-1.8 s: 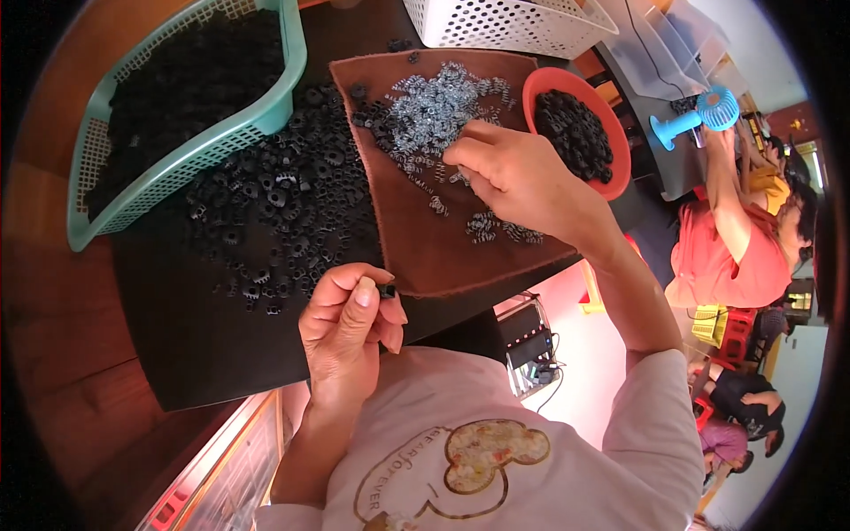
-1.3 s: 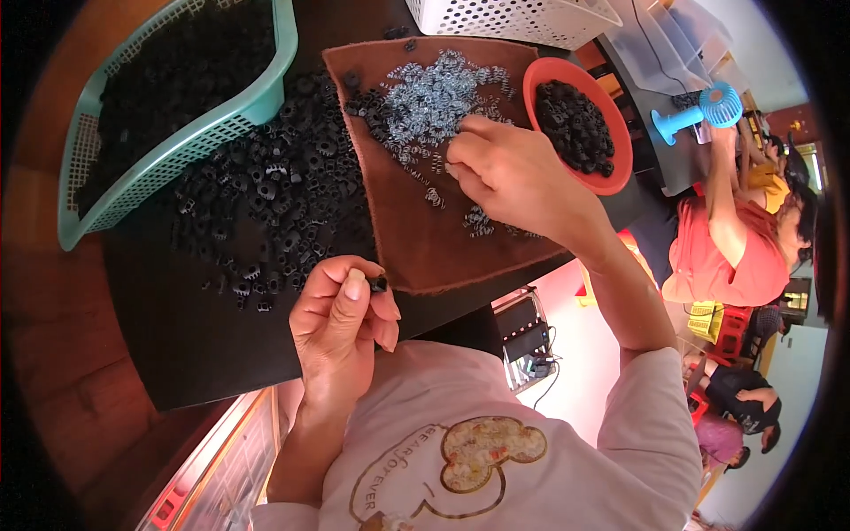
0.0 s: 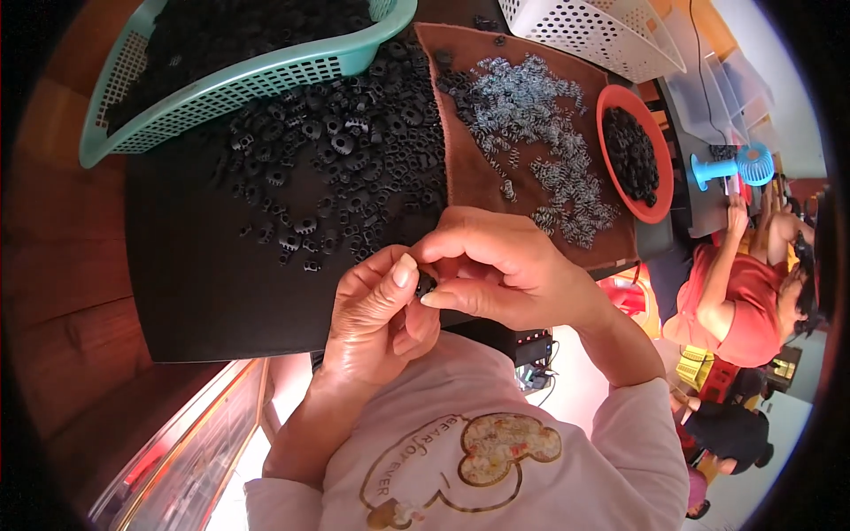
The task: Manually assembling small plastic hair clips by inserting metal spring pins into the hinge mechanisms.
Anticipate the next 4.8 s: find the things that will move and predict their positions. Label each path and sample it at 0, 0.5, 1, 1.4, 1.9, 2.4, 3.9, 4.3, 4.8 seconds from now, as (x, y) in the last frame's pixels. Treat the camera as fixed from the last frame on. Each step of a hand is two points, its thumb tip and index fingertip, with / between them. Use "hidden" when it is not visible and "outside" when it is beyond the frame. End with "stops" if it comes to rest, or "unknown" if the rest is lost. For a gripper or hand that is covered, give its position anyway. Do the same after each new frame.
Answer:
black plastic hair clip half: (424, 283) (412, 274) (429, 276) (430, 256) (414, 294) (422, 294) (406, 263) (418, 253) (417, 258)
black plastic hair clip half: hidden hidden hidden hidden hidden hidden (430, 234) (435, 255) (432, 256)
left hand: (398, 259)/(429, 275) (382, 250)/(414, 261) (402, 252)/(428, 263) (394, 250)/(428, 254) (390, 287)/(418, 288) (400, 287)/(427, 289) (382, 258)/(413, 268) (388, 248)/(417, 253) (391, 249)/(417, 259)
right hand: (436, 301)/(430, 267) (447, 271)/(453, 261) (442, 292)/(451, 268) (439, 276)/(435, 251) (425, 192)/(420, 186) (407, 207)/(407, 198) (445, 238)/(446, 225) (455, 256)/(448, 247) (450, 259)/(447, 256)

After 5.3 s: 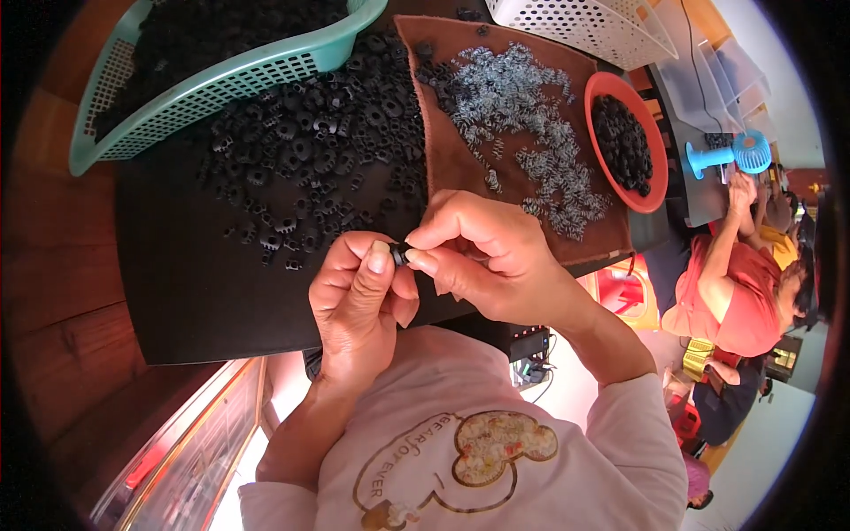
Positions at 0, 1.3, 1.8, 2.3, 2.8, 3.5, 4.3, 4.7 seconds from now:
black plastic hair clip half: (397, 254) (408, 253) (428, 272) (426, 266) (437, 294) (604, 132) hidden hidden
black plastic hair clip half: (406, 251) (415, 244) (433, 268) (429, 261) (440, 292) hidden hidden hidden
black plastic hair clip half: hidden hidden hidden hidden hidden hidden (362, 167) (399, 243)
left hand: (374, 250)/(393, 255) (388, 257)/(409, 259) (412, 264)/(432, 278) (408, 265)/(434, 275) (420, 282)/(435, 290) (409, 288)/(429, 295) (431, 291)/(445, 299) (406, 276)/(412, 262)
right hand: (423, 256)/(418, 247) (432, 250)/(429, 241) (427, 297)/(449, 253) (434, 292)/(450, 243) (451, 299)/(478, 282) (615, 148)/(615, 128) (385, 173)/(380, 164) (432, 252)/(408, 225)

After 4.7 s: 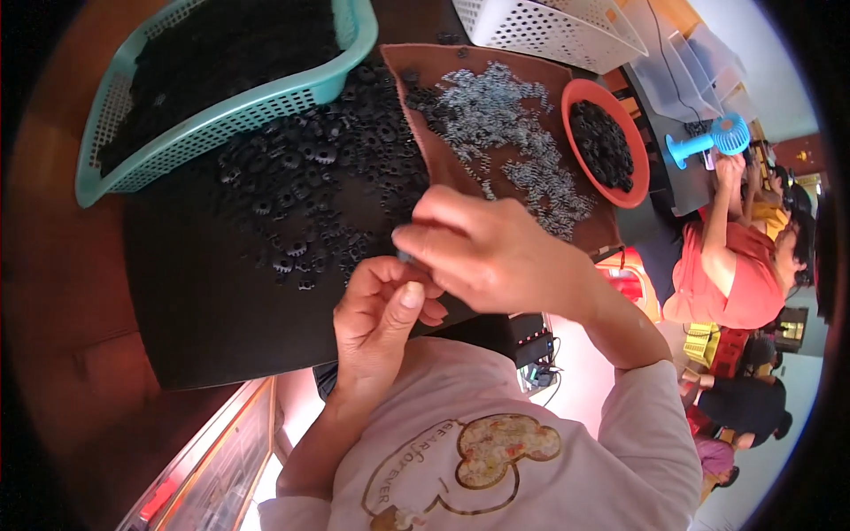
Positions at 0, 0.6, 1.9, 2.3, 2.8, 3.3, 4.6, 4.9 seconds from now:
black plastic hair clip half: (404, 256) (427, 276) (426, 287) (425, 291) (422, 293) (409, 287) stops
small metal spring: hidden hidden hidden (445, 272) (426, 292) (411, 287) stops
left hand: (413, 286)/(416, 273) (411, 277)/(429, 282) (403, 281)/(428, 293) (402, 285)/(430, 291) (401, 285)/(425, 295) (385, 285)/(413, 284) (392, 288)/(416, 287) unknown
right hand: (434, 263)/(411, 239) (511, 187)/(504, 172) (505, 164)/(519, 170) (462, 266)/(464, 263) (441, 303)/(431, 277) (427, 258)/(420, 242) (392, 200)/(385, 189) (381, 199)/(372, 189)

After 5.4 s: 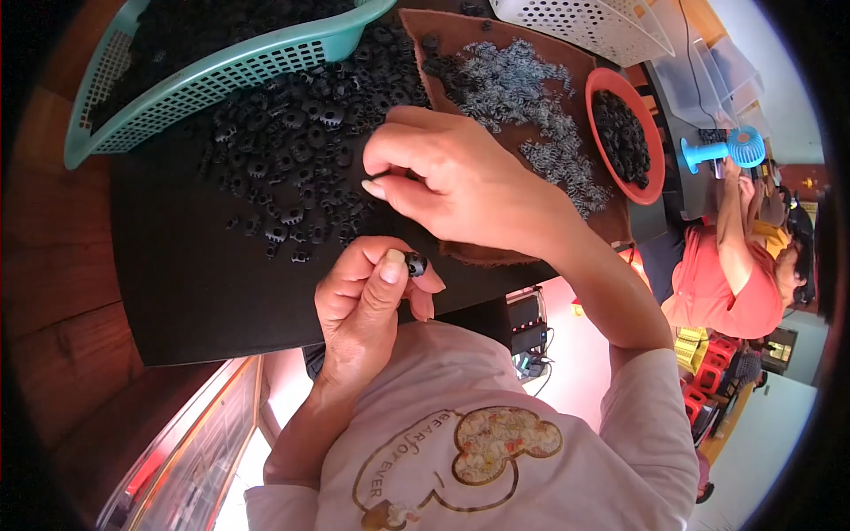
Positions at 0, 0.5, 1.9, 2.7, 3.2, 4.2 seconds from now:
black plastic hair clip half: (416, 264) (412, 258) (430, 263) (431, 259) (434, 261) (442, 259)
black plastic hair clip half: (376, 177) (429, 249) (441, 261) (441, 259) (444, 262) (446, 248)
left hand: (392, 260)/(419, 264) (383, 254)/(410, 249) (409, 256)/(423, 258) (415, 261)/(426, 260) (413, 257)/(434, 261) (437, 265)/(452, 270)
right hand: (388, 188)/(390, 175) (451, 251)/(446, 248) (457, 266)/(463, 263) (461, 259)/(456, 260) (468, 264)/(471, 265) (453, 268)/(460, 246)

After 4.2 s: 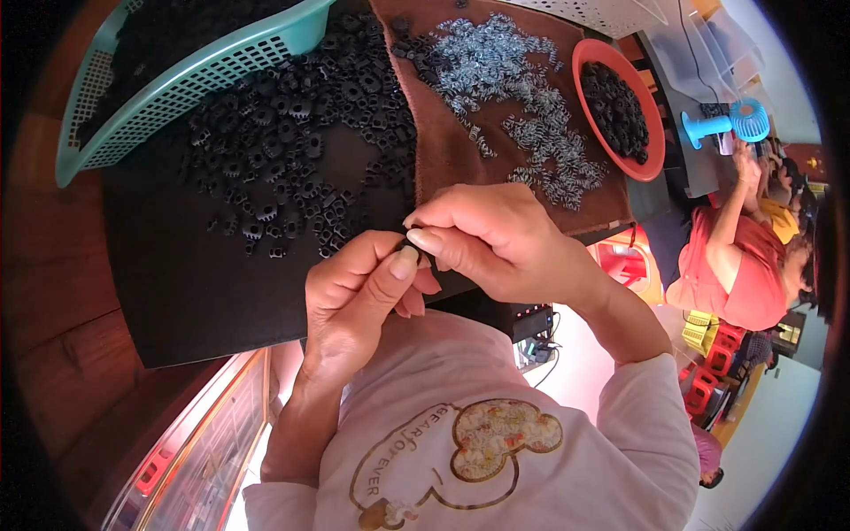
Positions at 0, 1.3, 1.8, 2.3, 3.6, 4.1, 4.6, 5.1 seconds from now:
black plastic hair clip half: (410, 248) (421, 272) hidden hidden hidden hidden hidden hidden
black plastic hair clip half: (414, 236) (424, 268) hidden hidden hidden hidden hidden hidden
left hand: (406, 255)/(425, 259) (409, 264)/(428, 263) (411, 265)/(433, 269) (411, 262)/(431, 267) (364, 253)/(373, 235) (390, 251)/(399, 234) (390, 250)/(403, 236) (364, 250)/(392, 232)
right hand: (420, 258)/(428, 234) (423, 290)/(428, 248) (635, 122)/(638, 99) (463, 134)/(455, 110) (420, 263)/(398, 236) (523, 113)/(520, 106) (516, 99)/(520, 98) (406, 231)/(405, 231)

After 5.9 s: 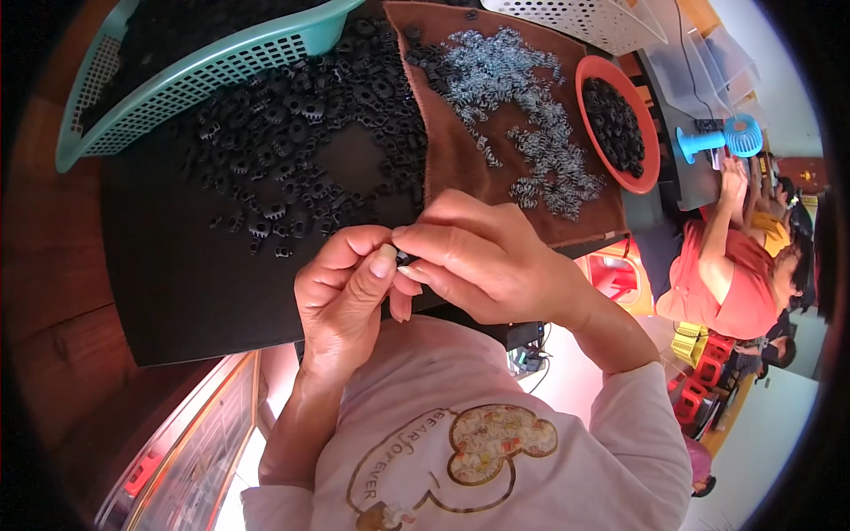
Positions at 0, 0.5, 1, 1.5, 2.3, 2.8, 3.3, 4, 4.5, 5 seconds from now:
black plastic hair clip half: (402, 255) (399, 256) (404, 261) (398, 257) (389, 248) (393, 252) (394, 250) (409, 250) (400, 239) (432, 252)
black plastic hair clip half: hidden hidden hidden (353, 158) (402, 241) (407, 248) (406, 244) (419, 243) (411, 227) (435, 246)
left hand: (378, 256)/(398, 239) (369, 252)/(396, 245) (379, 258)/(402, 247) (372, 254)/(397, 245) (361, 244)/(382, 238) (370, 245)/(386, 246) (375, 249)/(391, 246) (395, 255)/(410, 253) (385, 249)/(402, 242) (417, 259)/(433, 267)
right hand: (420, 267)/(403, 234) (398, 145)/(404, 139) (385, 150)/(380, 143) (377, 164)/(371, 151) (416, 242)/(417, 239) (425, 255)/(429, 258) (424, 251)/(425, 250) (431, 253)/(434, 242) (424, 244)/(421, 222) (436, 283)/(445, 229)

